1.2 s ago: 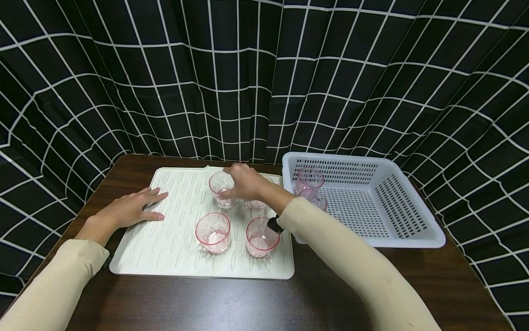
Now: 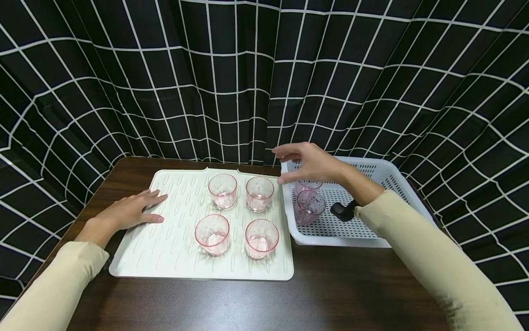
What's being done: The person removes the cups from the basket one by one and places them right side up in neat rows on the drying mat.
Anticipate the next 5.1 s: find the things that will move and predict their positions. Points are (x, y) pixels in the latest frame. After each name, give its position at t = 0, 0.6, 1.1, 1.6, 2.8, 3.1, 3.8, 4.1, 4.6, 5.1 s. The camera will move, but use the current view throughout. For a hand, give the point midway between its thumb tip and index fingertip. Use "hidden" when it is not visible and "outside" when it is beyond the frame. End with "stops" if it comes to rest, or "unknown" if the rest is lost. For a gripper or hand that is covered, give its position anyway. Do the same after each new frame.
clear pink cup: (309, 207) (309, 207) (309, 207) (311, 208) (300, 173) (282, 167) (212, 179) (187, 196) (171, 219) (165, 234)
right hand: (281, 167) (319, 199) (317, 203) (315, 207) (303, 165) (285, 161) (213, 174) (189, 191) (172, 215) (168, 229)

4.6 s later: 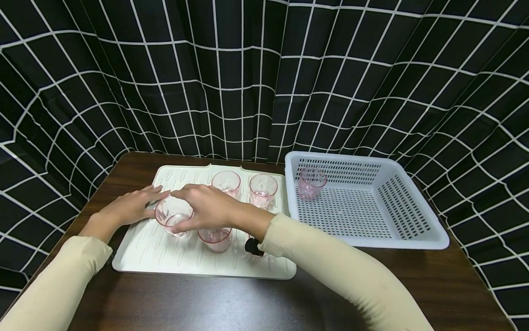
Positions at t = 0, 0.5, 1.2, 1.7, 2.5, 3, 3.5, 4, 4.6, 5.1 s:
clear pink cup: (174, 216) (168, 231) stops
clear pink cup: (312, 183) (312, 183) (312, 183) (312, 183) (313, 183) (314, 179) (312, 155) (283, 144) (224, 150) (193, 167)
right hand: (176, 212) (171, 226) (184, 196) (279, 155) (319, 178) (321, 170) (319, 147) (290, 136) (231, 143) (198, 162)

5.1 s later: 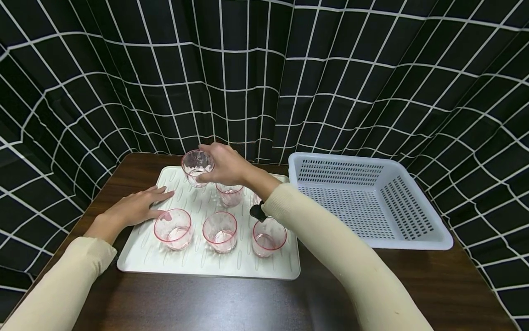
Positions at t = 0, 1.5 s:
clear pink cup: (198, 167) (191, 185)

